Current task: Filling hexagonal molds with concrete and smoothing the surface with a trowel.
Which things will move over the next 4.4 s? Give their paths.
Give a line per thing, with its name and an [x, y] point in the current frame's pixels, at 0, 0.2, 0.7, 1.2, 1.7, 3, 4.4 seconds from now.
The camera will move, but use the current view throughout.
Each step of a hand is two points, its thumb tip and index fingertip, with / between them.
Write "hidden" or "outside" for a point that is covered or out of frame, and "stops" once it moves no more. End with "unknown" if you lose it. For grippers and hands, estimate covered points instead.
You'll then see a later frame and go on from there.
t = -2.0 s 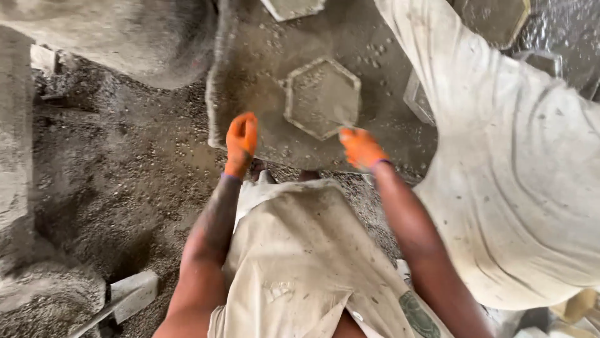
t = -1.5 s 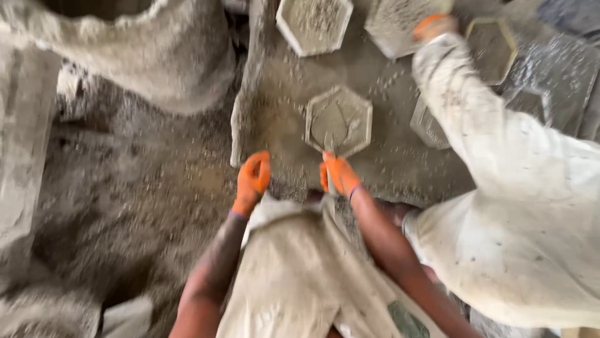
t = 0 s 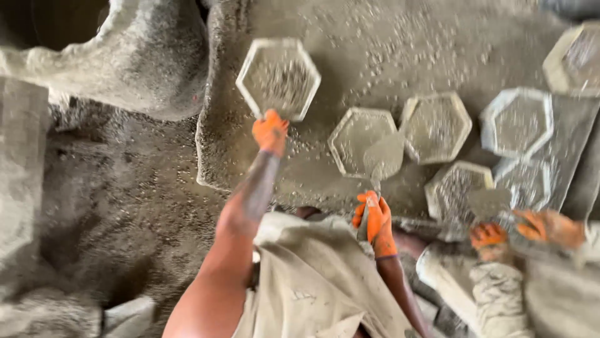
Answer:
metal pointed trowel: [382, 163] [371, 175] [279, 137] [302, 137] [304, 143] [268, 117] [262, 129]
white hexagonal mold: [278, 80] [271, 131] [277, 113] [276, 121] stops
left hand: [268, 108]/[269, 114] [242, 133]/[242, 137] [238, 105]/[238, 92] [165, 224]/[164, 216] [134, 216]/[131, 204] [162, 215]/[162, 204] [154, 212]/[160, 200]
right hand: [371, 195]/[360, 198] [360, 206]/[349, 209] [287, 167]/[296, 174] [308, 159]/[316, 171] [305, 159]/[312, 175] [260, 147]/[263, 158] [260, 149]/[264, 157]

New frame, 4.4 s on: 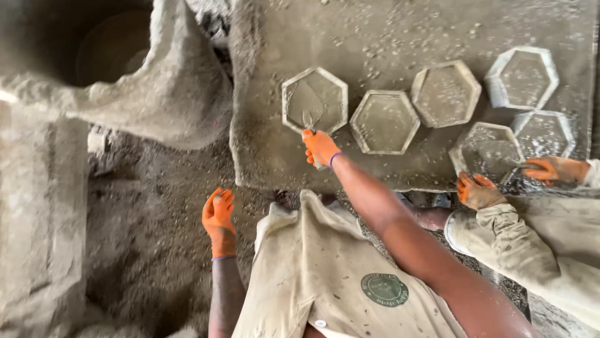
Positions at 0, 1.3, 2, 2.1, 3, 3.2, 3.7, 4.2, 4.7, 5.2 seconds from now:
metal pointed trowel: [306, 109] [313, 108] [313, 100] [312, 102] [310, 118] [325, 107] [423, 129] [447, 135] [516, 119] [491, 155]
beige hexagonal mold: [384, 122] [384, 122] [384, 122] [384, 122] [384, 122] [384, 122] [384, 122] [415, 113] [479, 94] [476, 86]
white hexagonal mold: [314, 102] [314, 102] [314, 102] [314, 102] [314, 102] [314, 102] [314, 100] [343, 112] [400, 111] [404, 79]
left hand: [218, 197]/[220, 189] [261, 160]/[262, 151] [248, 198]/[245, 191] [246, 196]/[244, 189] [250, 188]/[249, 180] [251, 178]/[253, 171] [274, 92]/[276, 89] [315, 97]/[312, 85] [370, 114]/[365, 112] [377, 66]/[374, 74]
right hand: [306, 127]/[309, 136] [309, 126]/[312, 144] [307, 127]/[309, 137] [307, 124]/[310, 135] [310, 137]/[312, 149] [323, 130]/[324, 137] [393, 154]/[395, 155] [412, 140]/[410, 141] [470, 130]/[472, 132] [450, 163]/[453, 161]

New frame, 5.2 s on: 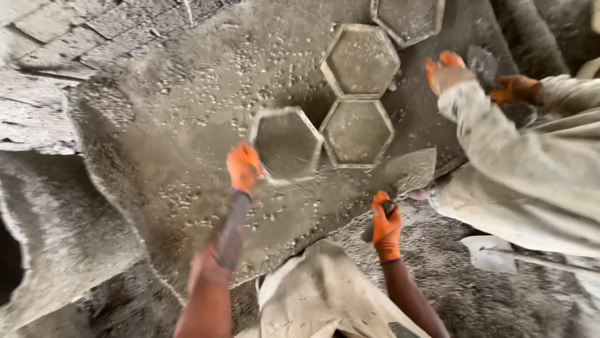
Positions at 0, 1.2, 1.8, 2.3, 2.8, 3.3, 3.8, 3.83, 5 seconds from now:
metal pointed trowel: [408, 176] [325, 138] [314, 163] [193, 177] [29, 83] [190, 221] [171, 238] [184, 250] [155, 198]
white hexagonal mold: [286, 145] [277, 100] stops
left hand: [253, 146]/[255, 154] outside/[211, 318] [218, 329]/[213, 287] [97, 251]/[87, 239] [87, 153]/[61, 136] [91, 145]/[62, 130] [91, 145]/[64, 134] [93, 144]/[66, 133] [105, 143]/[77, 132]
right hand: [374, 203]/[377, 196] [366, 123]/[359, 128] [338, 180]/[335, 190] [201, 217]/[202, 215] [40, 90]/[38, 106] [180, 215]/[170, 226] [171, 268]/[163, 276] [180, 282]/[173, 290] [157, 221]/[156, 226]

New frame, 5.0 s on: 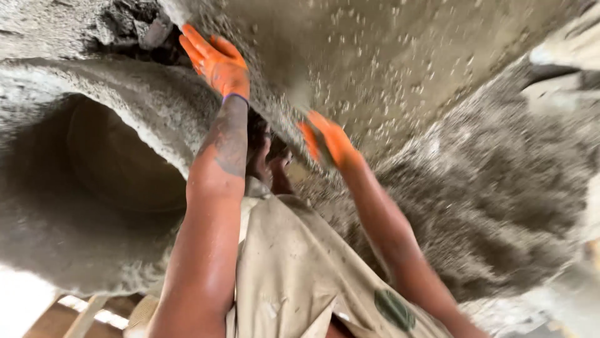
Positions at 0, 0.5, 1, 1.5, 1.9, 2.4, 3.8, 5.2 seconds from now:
metal pointed trowel: [300, 98] [283, 27] [400, 124] [376, 41] outside [447, 108] [371, 162] [415, 158]
left hand: [217, 39]/[185, 27] [215, 38]/[181, 26] [220, 39]/[188, 25] [217, 42]/[185, 30] [215, 40]/[183, 27] [217, 40]/[186, 24] [211, 37]/[184, 32] [221, 27]/[191, 19]
right hand: [317, 122]/[305, 129] [305, 53]/[294, 64] [401, 130]/[390, 132] [391, 82]/[381, 82] outside [442, 103]/[427, 106] [370, 150]/[363, 156] [409, 154]/[397, 165]

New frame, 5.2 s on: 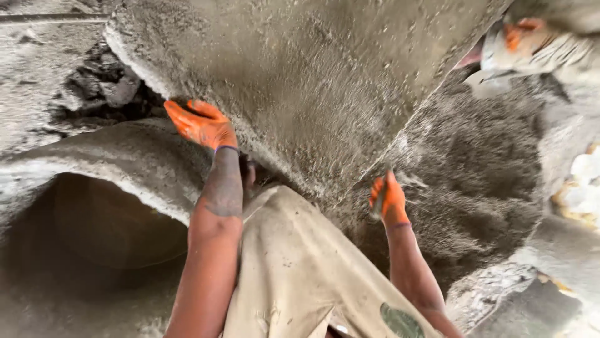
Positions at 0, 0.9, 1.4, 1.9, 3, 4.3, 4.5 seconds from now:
metal pointed trowel: [386, 175] [321, 109] [337, 75] [397, 100] [376, 32] [425, 45] [434, 47]
left hand: [193, 102]/[166, 102] [179, 99]/[156, 100] [197, 106]/[167, 114] [198, 107]/[170, 115] [199, 106]/[168, 113] [194, 101]/[164, 108] [201, 110]/[170, 118]
right hand: [380, 172]/[372, 183] [339, 130]/[330, 139] [354, 86]/[342, 82] [397, 132]/[386, 125] [381, 57]/[374, 48] outside [422, 80]/[415, 91]

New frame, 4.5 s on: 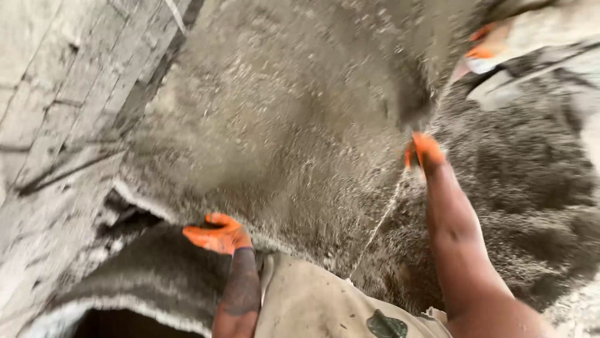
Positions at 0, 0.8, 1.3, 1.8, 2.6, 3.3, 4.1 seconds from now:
metal pointed trowel: [412, 101] [381, 46] [428, 116] [451, 158] [397, 145] [310, 141] [428, 330]
left hand: [209, 217]/[183, 233] [204, 221]/[180, 232] [203, 202]/[179, 214] [213, 209]/[188, 223] [208, 209]/[182, 225] [195, 216]/[170, 231] [255, 267]/[243, 252]
right hand: [411, 132]/[407, 144] [376, 72]/[381, 83] [415, 114]/[408, 120] [443, 149]/[438, 153] [391, 165]/[387, 170] [323, 162]/[319, 159] [404, 310]/[403, 313]

